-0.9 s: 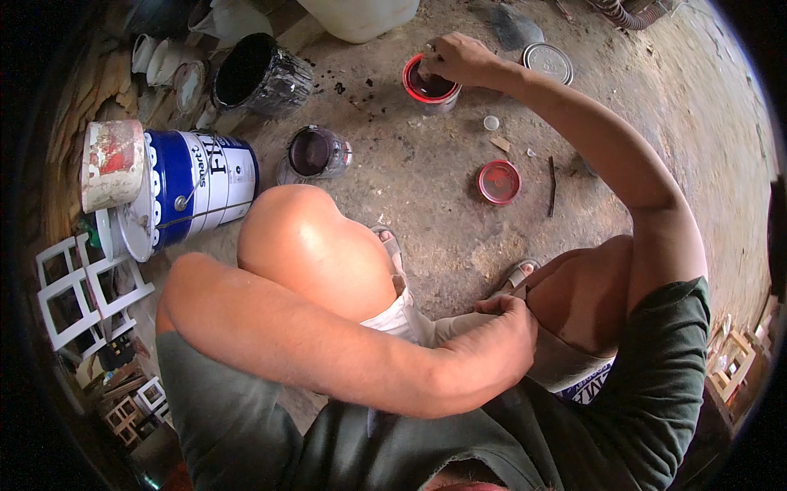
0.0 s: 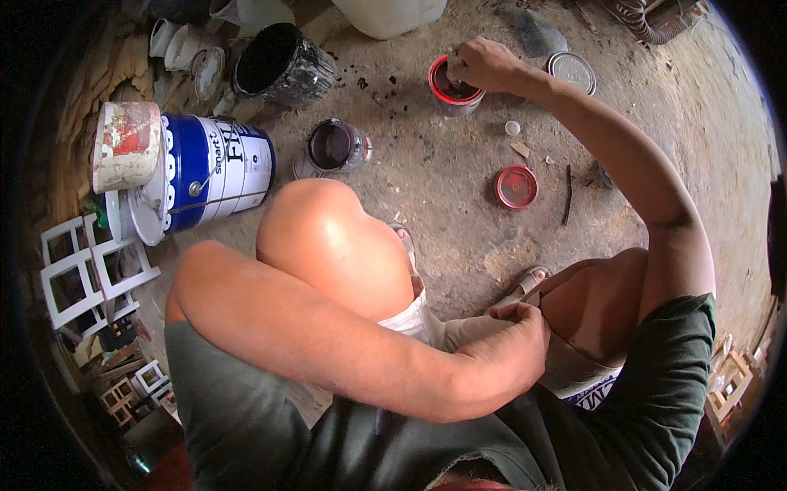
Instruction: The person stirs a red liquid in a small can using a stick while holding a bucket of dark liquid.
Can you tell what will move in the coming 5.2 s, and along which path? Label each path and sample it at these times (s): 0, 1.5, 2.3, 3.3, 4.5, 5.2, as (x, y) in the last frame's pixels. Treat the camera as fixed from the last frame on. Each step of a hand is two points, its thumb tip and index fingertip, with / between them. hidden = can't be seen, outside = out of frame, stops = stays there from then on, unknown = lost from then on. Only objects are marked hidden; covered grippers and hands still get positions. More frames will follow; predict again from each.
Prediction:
wooden stirring stick: (454, 71) (454, 62) (448, 51) (458, 56) (447, 56) (450, 55)
right hand: (463, 68)/(462, 67) (459, 66)/(469, 59) (458, 56)/(460, 55) (464, 55)/(465, 53) (455, 54)/(455, 47) (460, 56)/(458, 53)

